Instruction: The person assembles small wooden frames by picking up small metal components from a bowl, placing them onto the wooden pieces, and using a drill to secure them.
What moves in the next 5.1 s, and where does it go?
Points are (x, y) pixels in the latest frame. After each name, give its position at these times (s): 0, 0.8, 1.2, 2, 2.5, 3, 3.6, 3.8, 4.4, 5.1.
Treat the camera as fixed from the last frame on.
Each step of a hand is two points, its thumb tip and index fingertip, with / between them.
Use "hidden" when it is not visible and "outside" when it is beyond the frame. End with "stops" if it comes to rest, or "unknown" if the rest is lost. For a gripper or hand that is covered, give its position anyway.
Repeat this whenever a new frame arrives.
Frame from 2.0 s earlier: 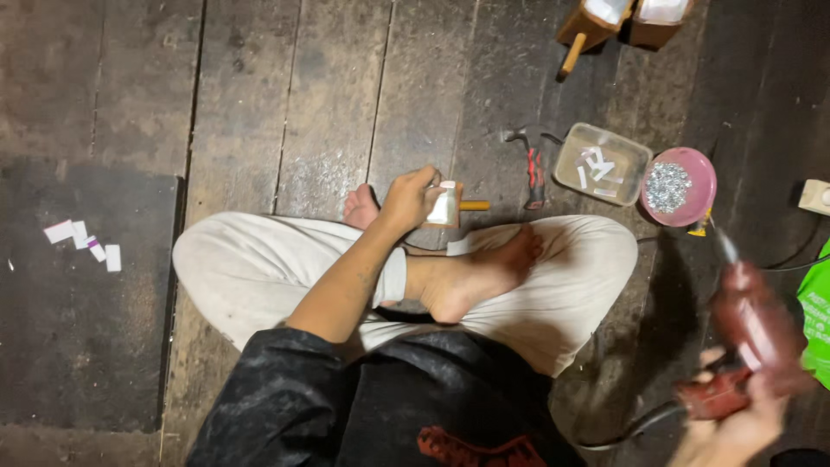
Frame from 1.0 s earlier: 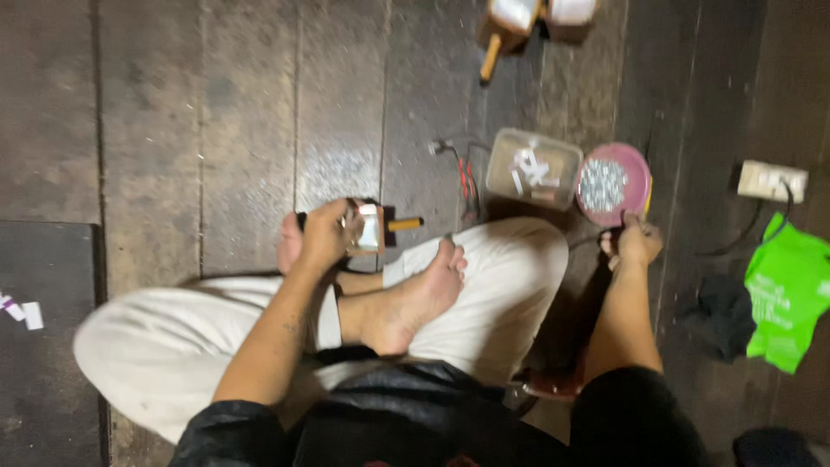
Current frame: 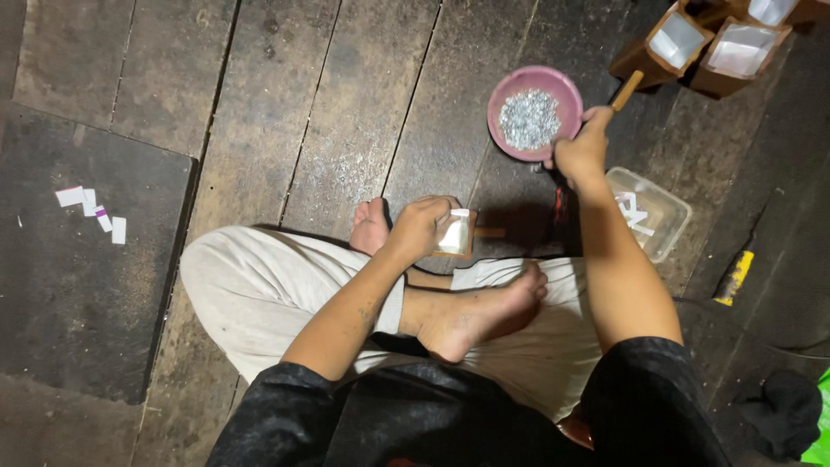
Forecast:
red and black claw hammer: (559, 201) (559, 201) (559, 201) (559, 201) (559, 201) (559, 201) (555, 201) (558, 212) (479, 243) (480, 248)
small metal rivet: hidden hidden hidden (482, 201) (462, 211) (463, 210) hidden hidden hidden hidden
right hand: (559, 143)/(583, 117) (534, 143)/(532, 136) (539, 150)/(536, 143) (482, 199)/(484, 192) (462, 211)/(460, 207) (461, 212)/(468, 198) (551, 208)/(573, 192) (553, 204)/(561, 201) (482, 266)/(493, 243) (482, 261)/(489, 244)

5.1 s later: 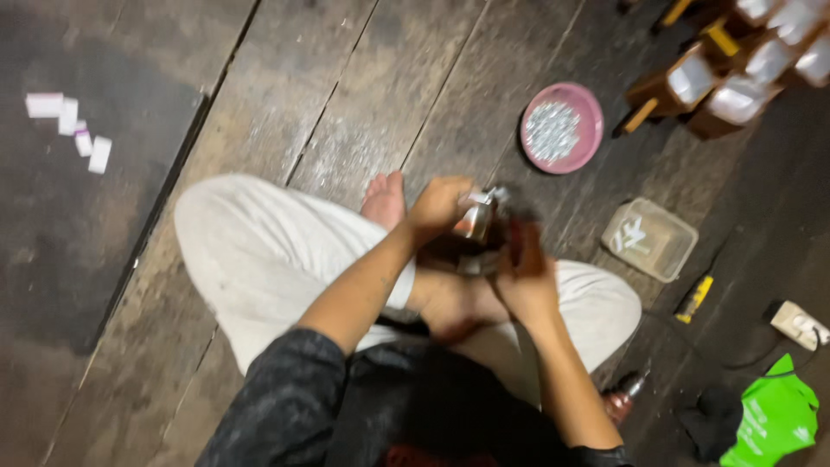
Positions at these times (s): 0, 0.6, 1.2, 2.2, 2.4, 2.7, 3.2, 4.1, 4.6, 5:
red electric drill: (617, 405) (617, 405) (617, 405) (670, 459) (758, 461) (658, 289) (555, 225) (545, 219) (531, 215) (533, 208)
red and black claw hammer: (514, 231) (505, 231) (564, 220) (568, 233) (568, 233) hidden hidden hidden hidden hidden
left hand: (479, 204)/(469, 203) (474, 200)/(467, 202) (464, 205)/(467, 189) (464, 201)/(479, 177) (465, 197)/(476, 176) (466, 198)/(467, 185) stops
right hand: (507, 246)/(514, 230) (500, 252)/(506, 230) (561, 225)/(576, 210) outside/(657, 435) (727, 450)/(697, 411) (662, 333)/(718, 277) (589, 264)/(620, 200) (581, 262)/(610, 197) (569, 264)/(596, 199) (576, 256)/(603, 188)

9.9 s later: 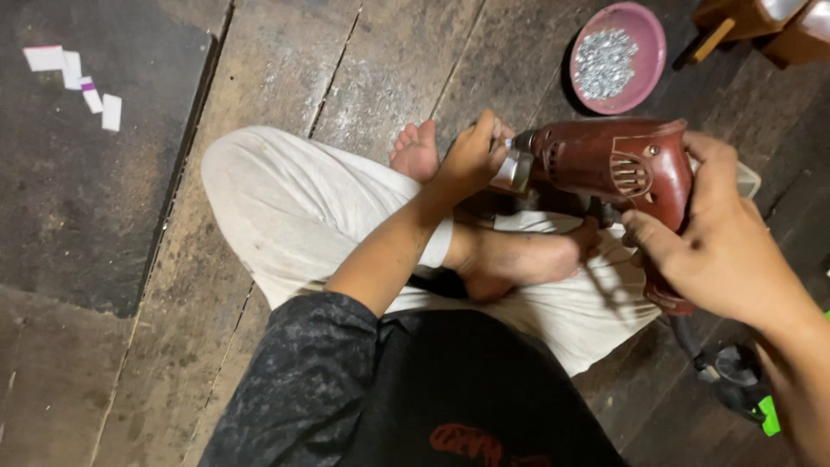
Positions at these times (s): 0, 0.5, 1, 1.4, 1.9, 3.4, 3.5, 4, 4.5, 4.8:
red electric drill: (615, 166) (615, 165) (627, 169) outside (715, 394) (724, 415) stops
right hand: (635, 219)/(674, 146) (635, 217)/(675, 146) (623, 218)/(667, 138) (815, 275)/outside (699, 416)/(696, 397) (602, 63)/(599, 63) (614, 60)/(608, 58) (607, 83)/(605, 69) (531, 141)/(538, 134) (525, 143)/(522, 140)

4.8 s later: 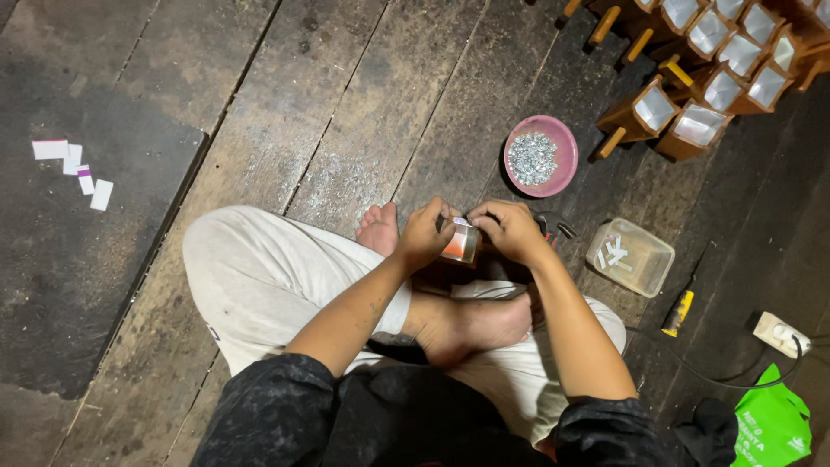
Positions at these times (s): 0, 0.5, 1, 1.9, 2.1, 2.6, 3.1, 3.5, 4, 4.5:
red and black claw hammer: (549, 233) (549, 233) (549, 233) (552, 242) (539, 250) (493, 260) (490, 258) (491, 244) (583, 243) (550, 250)
wooden frame with peg handle: (460, 243) (460, 242) (460, 243) (460, 242) (459, 244) (460, 241) (457, 239) (459, 232) (458, 240) (456, 223)
left hand: (457, 225)/(446, 215) (457, 226)/(443, 217) (456, 226)/(442, 218) (454, 226)/(443, 220) (454, 227)/(442, 219) (456, 224)/(443, 218) (454, 220)/(441, 214) (453, 221)/(440, 217) (445, 236)/(439, 210) (459, 214)/(465, 197)
right hand: (473, 220)/(470, 218) (461, 223)/(461, 219) (462, 220)/(463, 218) (533, 253)/(538, 250) (514, 258)/(546, 234) (478, 264)/(494, 253) (479, 263)/(491, 257) (476, 264)/(488, 260) (563, 248)/(591, 230) (557, 217)/(571, 208)

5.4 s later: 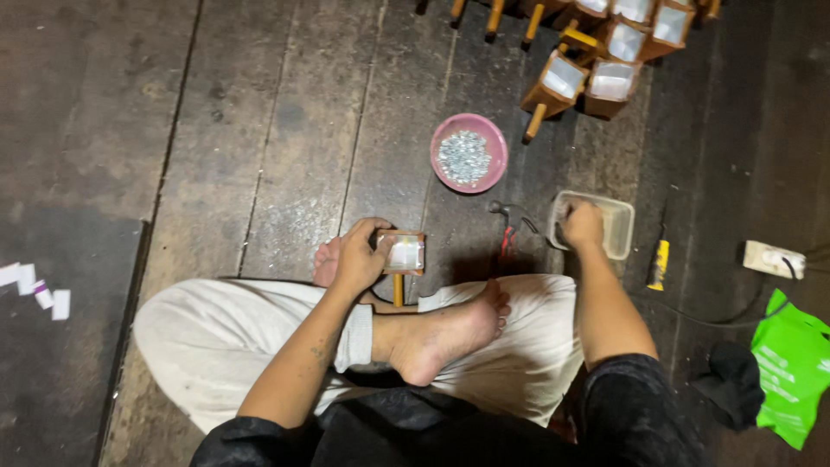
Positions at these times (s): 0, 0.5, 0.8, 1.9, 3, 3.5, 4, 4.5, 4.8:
red electric drill: (609, 401) (609, 401) (609, 401) (609, 401) (609, 401) (609, 401) (609, 401) (606, 415) (635, 416)
small white plastic strip: hidden (437, 221) (400, 230) (401, 235) stops
right hand: (565, 215)/(565, 208) (442, 226)/(449, 220) (409, 235)/(411, 234) (408, 239)/(416, 235) (411, 235)/(408, 230) (409, 236)/(412, 228) (552, 282)/(561, 279) (598, 427)/(583, 427) (638, 438)/(634, 413)

